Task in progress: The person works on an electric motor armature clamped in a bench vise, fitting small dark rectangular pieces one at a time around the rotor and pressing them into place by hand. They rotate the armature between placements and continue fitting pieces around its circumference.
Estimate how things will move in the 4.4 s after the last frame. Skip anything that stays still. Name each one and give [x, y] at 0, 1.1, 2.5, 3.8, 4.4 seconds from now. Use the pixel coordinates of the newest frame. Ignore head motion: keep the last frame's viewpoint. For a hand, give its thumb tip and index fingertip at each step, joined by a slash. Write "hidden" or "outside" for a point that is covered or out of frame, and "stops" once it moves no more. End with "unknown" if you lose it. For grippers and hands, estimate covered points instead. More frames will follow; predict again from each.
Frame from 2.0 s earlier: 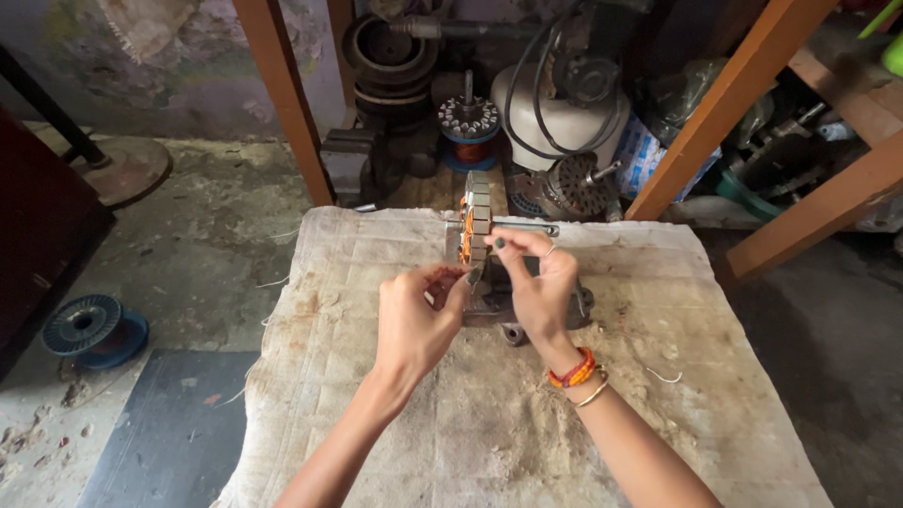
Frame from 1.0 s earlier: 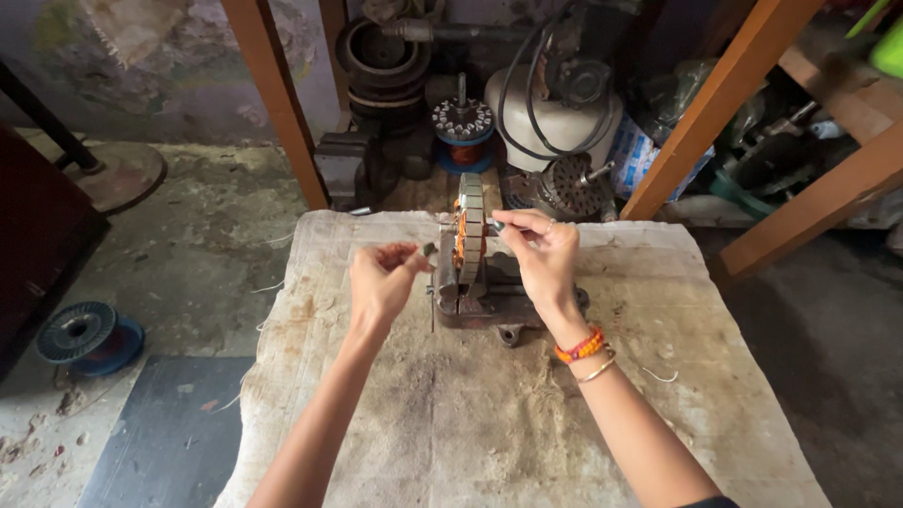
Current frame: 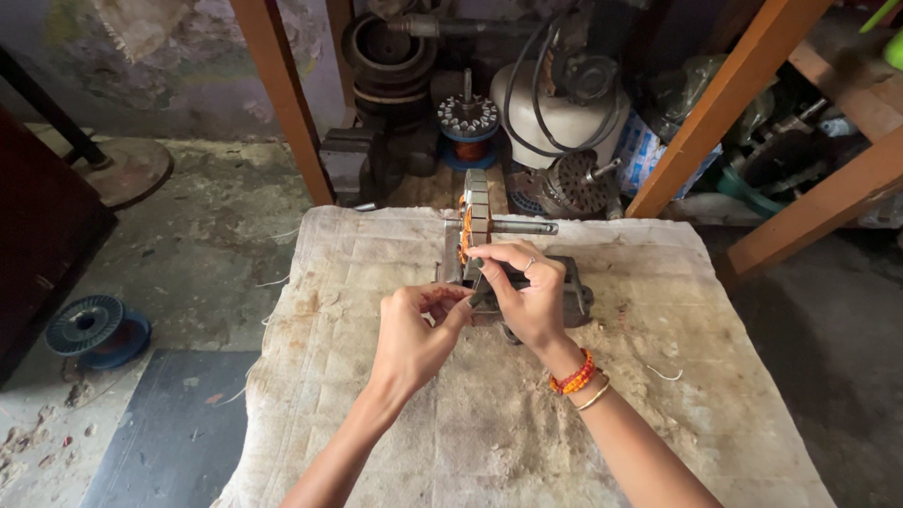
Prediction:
left hand: [464, 304]/[467, 292] [437, 215]/[440, 202] [465, 249]/[469, 235] [434, 219]/[438, 206] [462, 316]/[467, 302]
right hand: [484, 258]/[477, 249] [497, 216]/[492, 205] [521, 221]/[514, 212] [506, 226]/[499, 215] [471, 264]/[464, 253]

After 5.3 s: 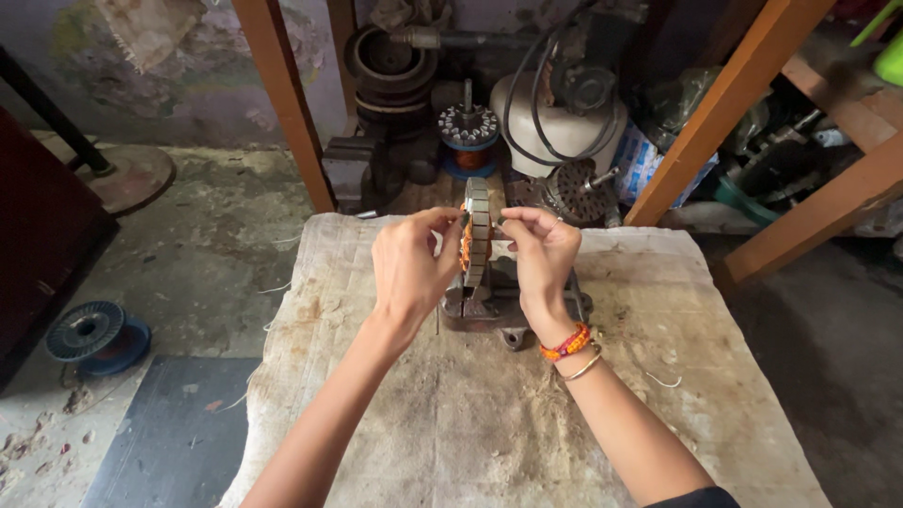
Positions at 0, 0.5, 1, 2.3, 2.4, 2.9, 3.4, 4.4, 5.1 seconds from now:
thin copper winding wire: hidden hidden hidden hidden hidden hidden [496, 315] [486, 322] [476, 287]
left hand: [458, 222]/[457, 214] [449, 222]/[450, 215] [442, 292]/[444, 287] [419, 227]/[422, 220] [412, 238]/[414, 231] [398, 252]/[400, 246] [487, 334]/[490, 323] [441, 280]/[464, 219] [434, 297]/[472, 242]
right hand: [508, 221]/[504, 212] [503, 224]/[498, 214] [486, 268]/[465, 258] [502, 217]/[499, 209] [499, 219]/[496, 210] [500, 219]/[495, 214] [480, 289]/[470, 270] [482, 266]/[483, 263] [492, 266]/[493, 264]

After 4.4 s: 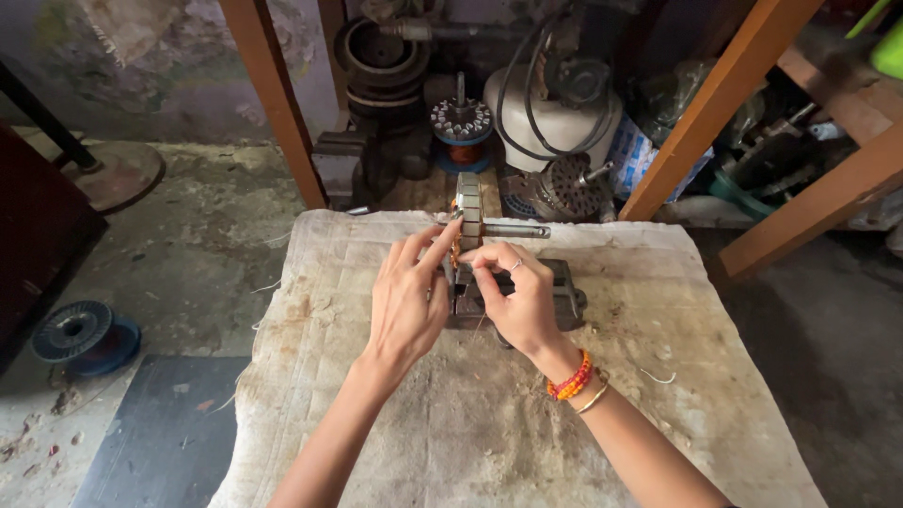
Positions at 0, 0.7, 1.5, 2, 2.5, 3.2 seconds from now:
thin copper winding wire: [480, 319] [469, 284] [493, 236] hidden hidden hidden
left hand: [434, 277]/[457, 215] [428, 294]/[465, 238] [420, 264]/[451, 225] [418, 270]/[409, 226] [415, 279]/[421, 255] [424, 281]/[430, 257]
right hand: [476, 262]/[477, 259] [486, 263]/[486, 261] [511, 237]/[516, 240] [537, 293]/[530, 281] [638, 378]/[608, 361] [734, 218]/[715, 181]

